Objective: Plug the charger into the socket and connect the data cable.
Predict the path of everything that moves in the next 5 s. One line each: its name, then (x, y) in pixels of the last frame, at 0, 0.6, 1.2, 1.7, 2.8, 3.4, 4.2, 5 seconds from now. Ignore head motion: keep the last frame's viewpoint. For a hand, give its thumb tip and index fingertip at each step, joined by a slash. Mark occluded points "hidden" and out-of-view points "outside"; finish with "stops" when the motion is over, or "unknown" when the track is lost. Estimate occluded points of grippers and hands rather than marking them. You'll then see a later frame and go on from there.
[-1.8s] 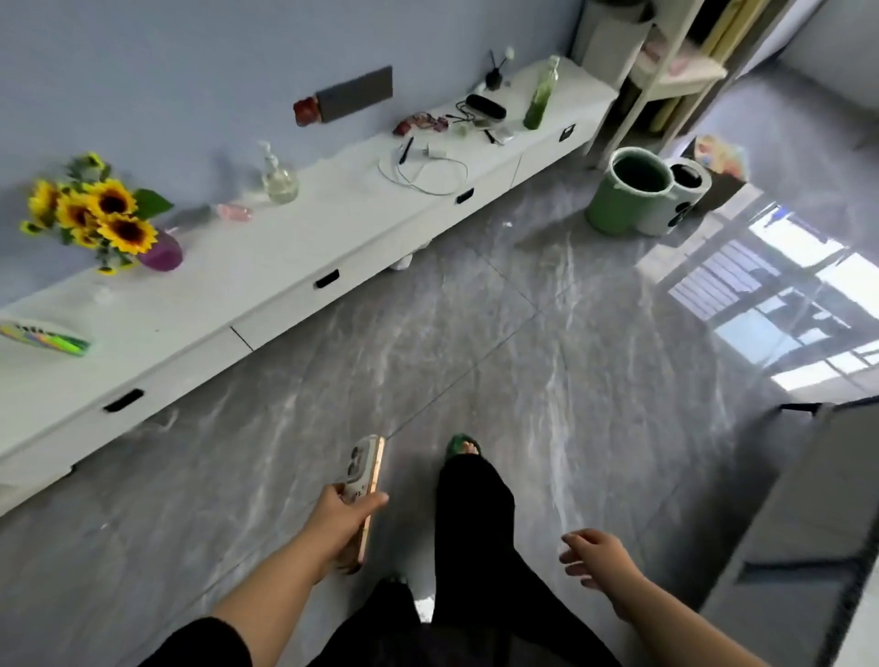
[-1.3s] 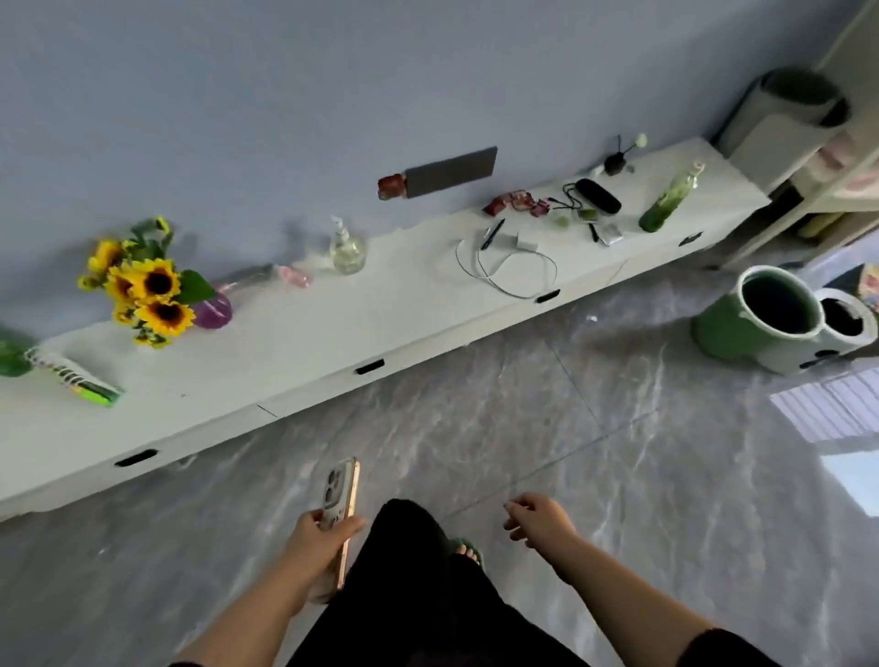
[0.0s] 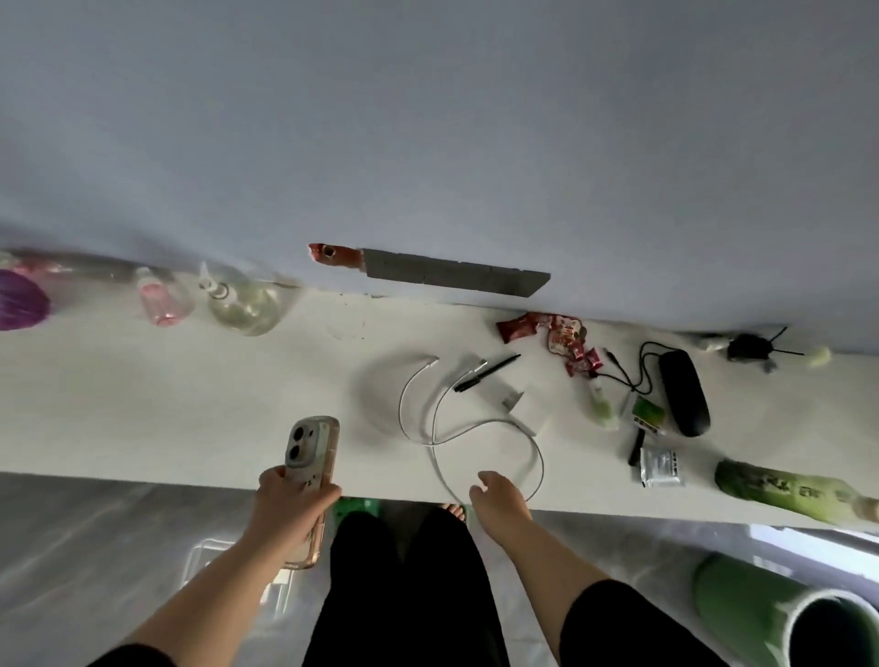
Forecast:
phone in clear cartoon case: (306, 490) (346, 403) (352, 400) stops
white charger plug: (529, 411) (529, 411) (529, 411) (529, 411) (500, 382) (513, 317) (513, 306) (513, 299)
left hand: (338, 494)/(303, 481) (371, 422)/(328, 397) (377, 414)/(329, 385) (528, 420)/(505, 420) (523, 384)/(522, 385) (529, 310)/(520, 337) (528, 300)/(529, 315) (528, 286)/(519, 311)
right hand: (476, 489)/(473, 476) (435, 448)/(498, 434) (436, 449)/(498, 431) (527, 448)/(571, 421) (494, 394)/(548, 369) (482, 387)/(545, 367) stops

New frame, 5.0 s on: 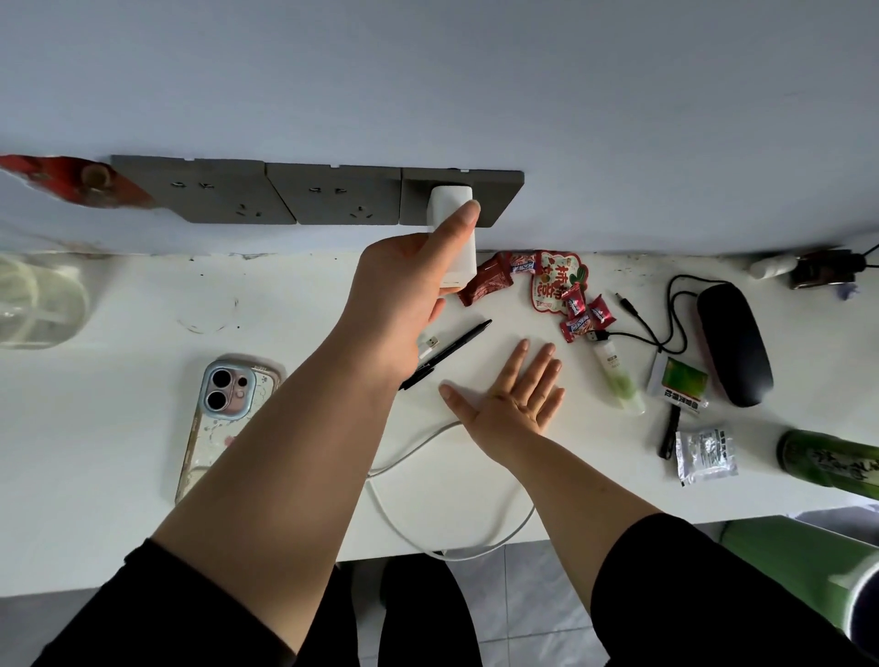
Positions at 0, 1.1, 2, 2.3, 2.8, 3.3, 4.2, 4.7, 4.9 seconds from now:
white data cable: (412, 454) (412, 454) (422, 495) (430, 497) (430, 499) (426, 499) (413, 493) (405, 499) (391, 519)
left hand: (476, 203)/(465, 255) (379, 373)/(363, 346) (457, 337)/(464, 335) (461, 321)/(468, 321) (452, 318)/(462, 317) (457, 309)/(469, 317) (378, 328)/(385, 326) (376, 362)/(386, 370) (334, 397)/(347, 398)
right hand: (434, 380)/(525, 337) (432, 385)/(522, 340) (432, 385)/(524, 339) (431, 385)/(524, 340) (434, 387)/(521, 341) (433, 386)/(521, 341) (433, 387)/(522, 342) (436, 389)/(523, 342) (475, 396)/(508, 352)

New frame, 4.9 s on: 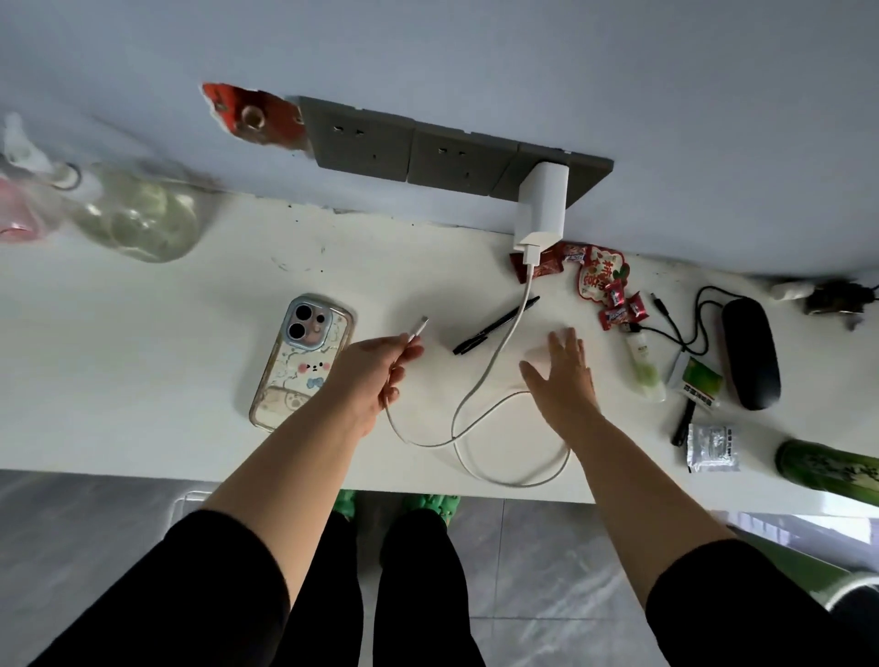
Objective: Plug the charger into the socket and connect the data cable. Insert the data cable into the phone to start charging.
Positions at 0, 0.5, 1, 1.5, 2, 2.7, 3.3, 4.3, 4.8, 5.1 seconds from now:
phone in clear cartoon case: (301, 363) (301, 363) (314, 365) (298, 367) (318, 328) (329, 311) (350, 303) (357, 302) (297, 306) (256, 308)
white data cable: (463, 433) (353, 468) (275, 513) (284, 487) (242, 525) outside outside outside (256, 656) (279, 635)
left hand: (409, 338)/(421, 340) (262, 397)/(278, 398) (211, 436)/(220, 437) (200, 428)/(215, 433) (199, 452)/(229, 454) (221, 502)/(264, 500) (248, 516)/(295, 507) (244, 485)/(277, 487) (260, 435)/(290, 462) (274, 430)/(296, 454)
right hand: (520, 363)/(551, 331) (334, 374)/(332, 377) (268, 360)/(354, 359) (283, 369)/(298, 368) (312, 320)/(270, 305) (353, 269)/(275, 261) (391, 268)/(285, 257) (390, 275)/(303, 266) unknown

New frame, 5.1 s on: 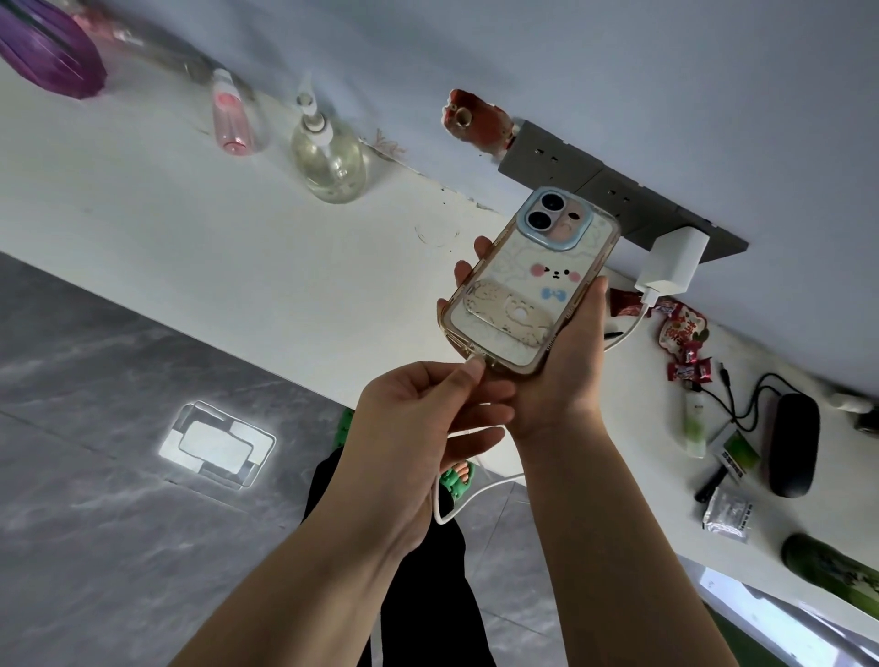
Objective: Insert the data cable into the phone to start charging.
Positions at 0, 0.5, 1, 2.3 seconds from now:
phone in clear cartoon case: (472, 273) (429, 260) (387, 296) (382, 290)
white data cable: (503, 481) (564, 367) (557, 365) (518, 365)
left hand: (477, 362)/(492, 383) (411, 216)/(466, 254) (308, 216)/(407, 229) (312, 244)/(329, 269)

